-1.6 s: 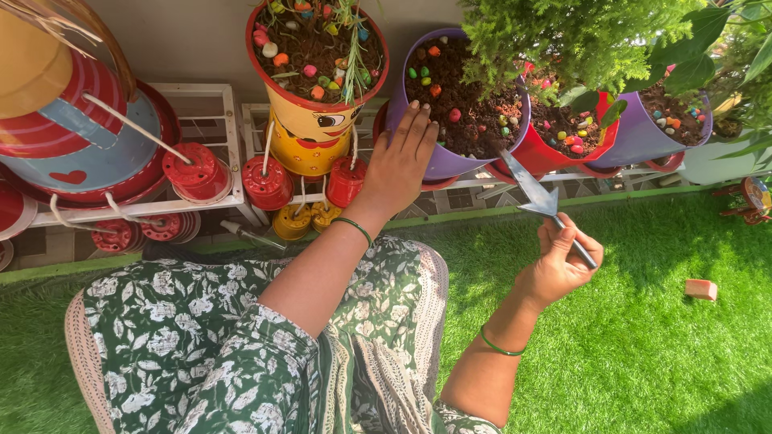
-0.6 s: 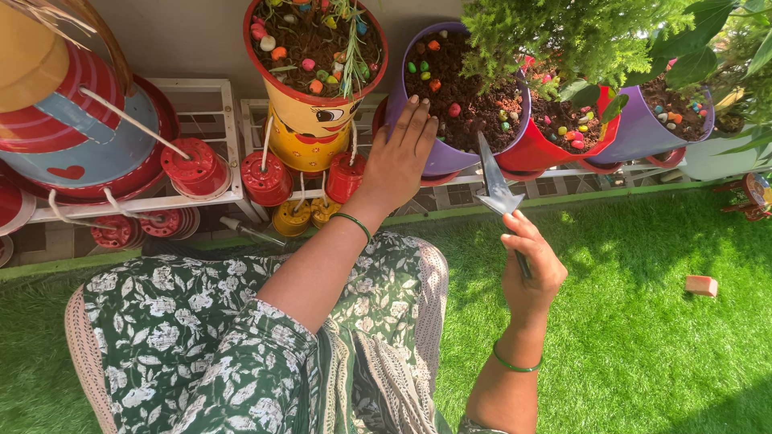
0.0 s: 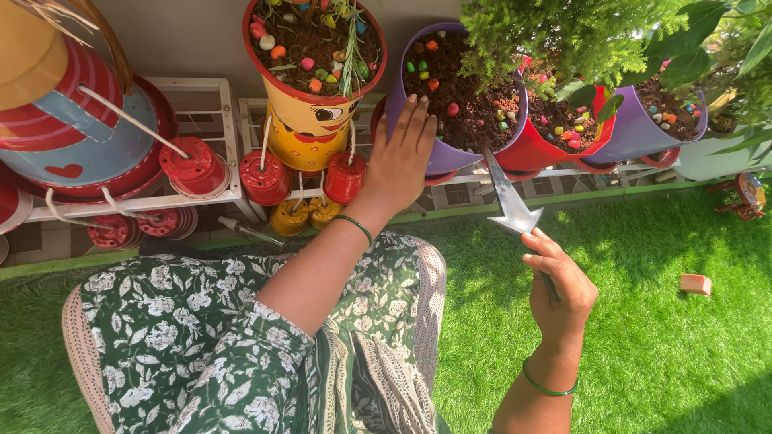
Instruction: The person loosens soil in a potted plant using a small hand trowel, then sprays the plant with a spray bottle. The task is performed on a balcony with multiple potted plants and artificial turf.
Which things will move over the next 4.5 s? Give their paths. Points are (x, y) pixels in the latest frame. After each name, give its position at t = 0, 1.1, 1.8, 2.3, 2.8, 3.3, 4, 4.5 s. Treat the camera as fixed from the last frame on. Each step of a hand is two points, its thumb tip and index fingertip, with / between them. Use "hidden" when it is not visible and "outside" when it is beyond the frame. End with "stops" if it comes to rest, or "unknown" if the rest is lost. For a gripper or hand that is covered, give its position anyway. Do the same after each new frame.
small metal hand trowel: (519, 218) (538, 220) (567, 207) (580, 206) (546, 199) (578, 214) (554, 222) (555, 244)
left hand: (418, 154)/(430, 114) (451, 181)/(468, 143) (452, 181)/(470, 143) (450, 181)/(469, 142) (452, 180)/(469, 142) (451, 180)/(469, 142) (452, 180)/(469, 142) (437, 213)/(451, 168)
right hand: (532, 256)/(530, 256) (554, 255)/(556, 258) (605, 227)/(610, 224) (620, 228)/(627, 227) (566, 224)/(576, 224) (596, 243)/(610, 247) (570, 255)/(580, 251) (579, 282)/(582, 280)

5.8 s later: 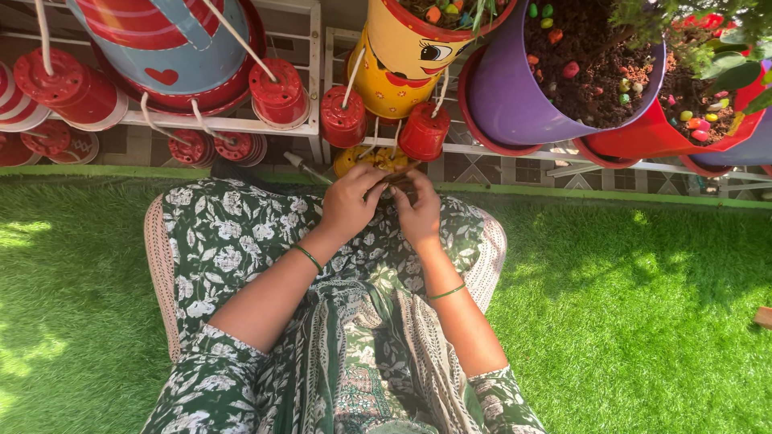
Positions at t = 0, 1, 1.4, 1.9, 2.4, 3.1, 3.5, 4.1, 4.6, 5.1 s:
small metal hand trowel: (393, 178) (383, 169) (378, 168) stops
clear spray bottle with white nozzle: (317, 174) (317, 174) (317, 174) (311, 182) (315, 180) (312, 190) (416, 159) (619, 133) outside outside
left hand: (382, 186)/(386, 174) (368, 180)/(366, 162) (331, 179)/(324, 164) (318, 170)/(299, 170) (319, 165)/(298, 178) (313, 177)/(308, 175) (428, 179)/(417, 124) (548, 126)/(578, 58) (683, 10)/outside (654, 77)/outside
right hand: (395, 189)/(404, 169) (388, 190)/(398, 171) (368, 196)/(369, 186) (335, 207)/(324, 193) (334, 208)/(324, 192) (337, 222)/(329, 209) (432, 182)/(490, 127) (625, 120)/(756, 72) outside outside

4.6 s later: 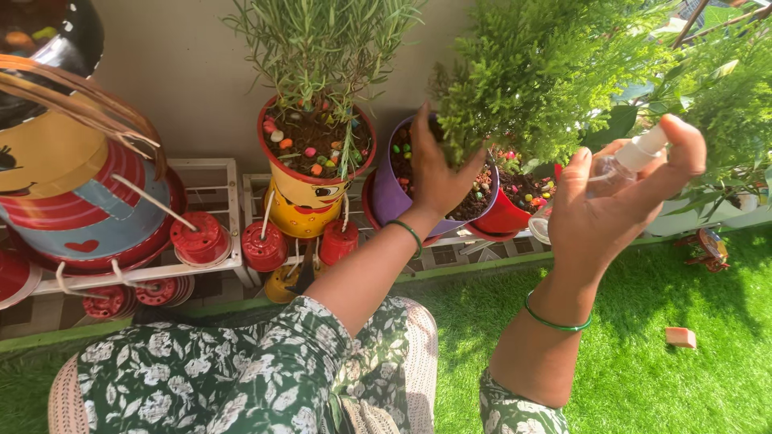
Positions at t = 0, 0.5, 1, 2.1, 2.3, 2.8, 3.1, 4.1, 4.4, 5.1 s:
clear spray bottle with white nozzle: (591, 187) (589, 187) (605, 189) (618, 173) (626, 170) (641, 170) (638, 176) (608, 169) (629, 161) (644, 144)
left hand: (482, 149)/(422, 102) (488, 185)/(476, 138) (476, 172)/(441, 125) (487, 167)/(508, 128) (482, 170)/(502, 129) (477, 167)/(504, 121) (468, 154)/(444, 92) (500, 163)/(511, 107) (530, 161)/(569, 137) (489, 143)/(522, 104)
right hand: (588, 170)/(655, 143) (582, 174)/(636, 146) (594, 180)/(649, 149) (601, 165)/(648, 118) (610, 163)/(669, 113) (625, 163)/(688, 116) (623, 166)/(672, 125) (590, 157)/(634, 114) (603, 150)/(662, 104) (631, 138)/(676, 92)

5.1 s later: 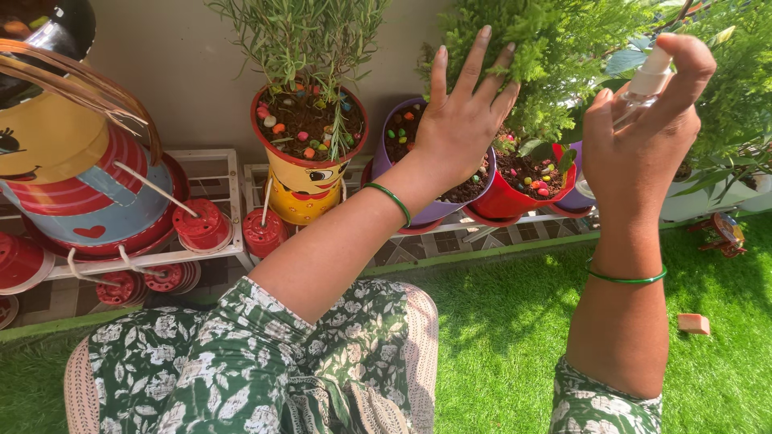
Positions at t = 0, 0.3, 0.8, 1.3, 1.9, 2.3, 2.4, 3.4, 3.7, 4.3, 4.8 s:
clear spray bottle with white nozzle: (628, 115) (644, 74) (657, 54) (572, 128) (521, 170) (575, 167) (581, 165) (631, 118) (639, 84) (628, 26) (582, 53)
left hand: (483, 122)/(515, 82) (490, 123)/(532, 76) (470, 122)/(474, 51) (457, 111)/(441, 87) (469, 129)/(446, 97) (468, 133)/(455, 64) (477, 137)/(486, 75) (464, 144)/(477, 115) (463, 153)/(479, 118) (460, 159)/(488, 121) (456, 156)/(446, 90)
right hand: (619, 111)/(658, 61) (630, 78)/(694, 3) (648, 51)/outside (551, 117)/(582, 58) (504, 161)/(521, 114) (553, 152)/(589, 119) (558, 150)/(601, 114) (614, 108)/(665, 59) (622, 74)/(671, 17) (595, 16)/outside (546, 46)/outside

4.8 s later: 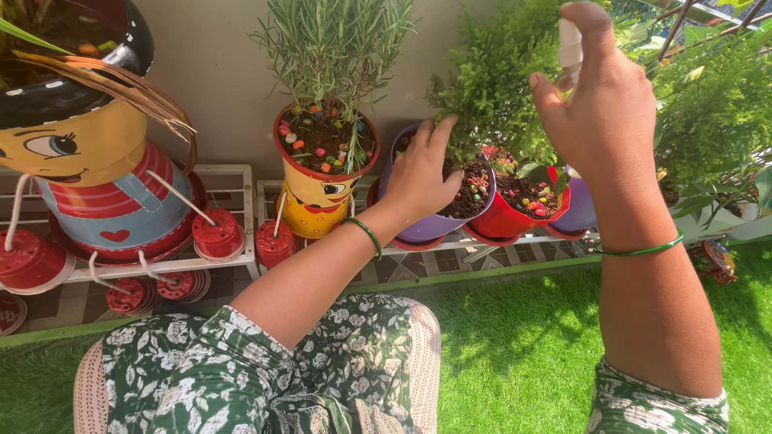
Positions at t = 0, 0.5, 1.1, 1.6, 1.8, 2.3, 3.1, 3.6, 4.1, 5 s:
clear spray bottle with white nozzle: (571, 87) (527, 151) (510, 181) (523, 189) (543, 178) (571, 176) (595, 151) (600, 149) (576, 175) (555, 195)
left hand: (459, 176)/(450, 117) (455, 159)/(438, 114) (462, 160)/(446, 111) (470, 168)/(465, 116) (476, 170)/(478, 117) (511, 174)/(536, 100) (504, 172)/(526, 105) (487, 168)/(503, 116) (472, 171)/(492, 126) (458, 178)/(488, 158)
right hand: (540, 80)/(573, 18) (504, 151)/(518, 98) (492, 171)/(501, 129) (503, 178)/(521, 139) (524, 169)/(553, 125) (547, 160)/(589, 126) (570, 129)/(615, 94) (572, 132)/(617, 100) (549, 156)/(587, 123) (529, 180)/(561, 146)

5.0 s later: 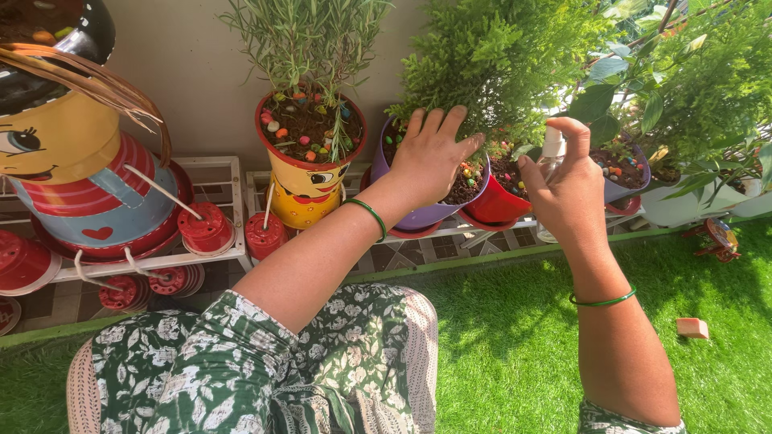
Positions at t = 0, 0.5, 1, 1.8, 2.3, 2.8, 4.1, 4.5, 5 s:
clear spray bottle with white nozzle: (550, 175) (545, 176) (535, 169) (538, 162) (526, 172) (545, 136) (547, 139) (597, 138) (612, 137)
left hand: (449, 161)/(479, 138) (446, 168)/(479, 139) (451, 166)/(491, 127) (451, 136)/(423, 96) (443, 136)/(429, 108) (462, 145)/(424, 94) (493, 157)/(466, 115) (479, 148)/(455, 115) (492, 160)/(496, 130)
right hand: (522, 160)/(555, 122) (520, 161)/(550, 123) (511, 153)/(538, 113) (507, 154)/(541, 107) (495, 165)/(526, 118) (506, 126)/(549, 72) (517, 125)/(550, 75) (567, 109)/(615, 75) (582, 111)/(634, 76)

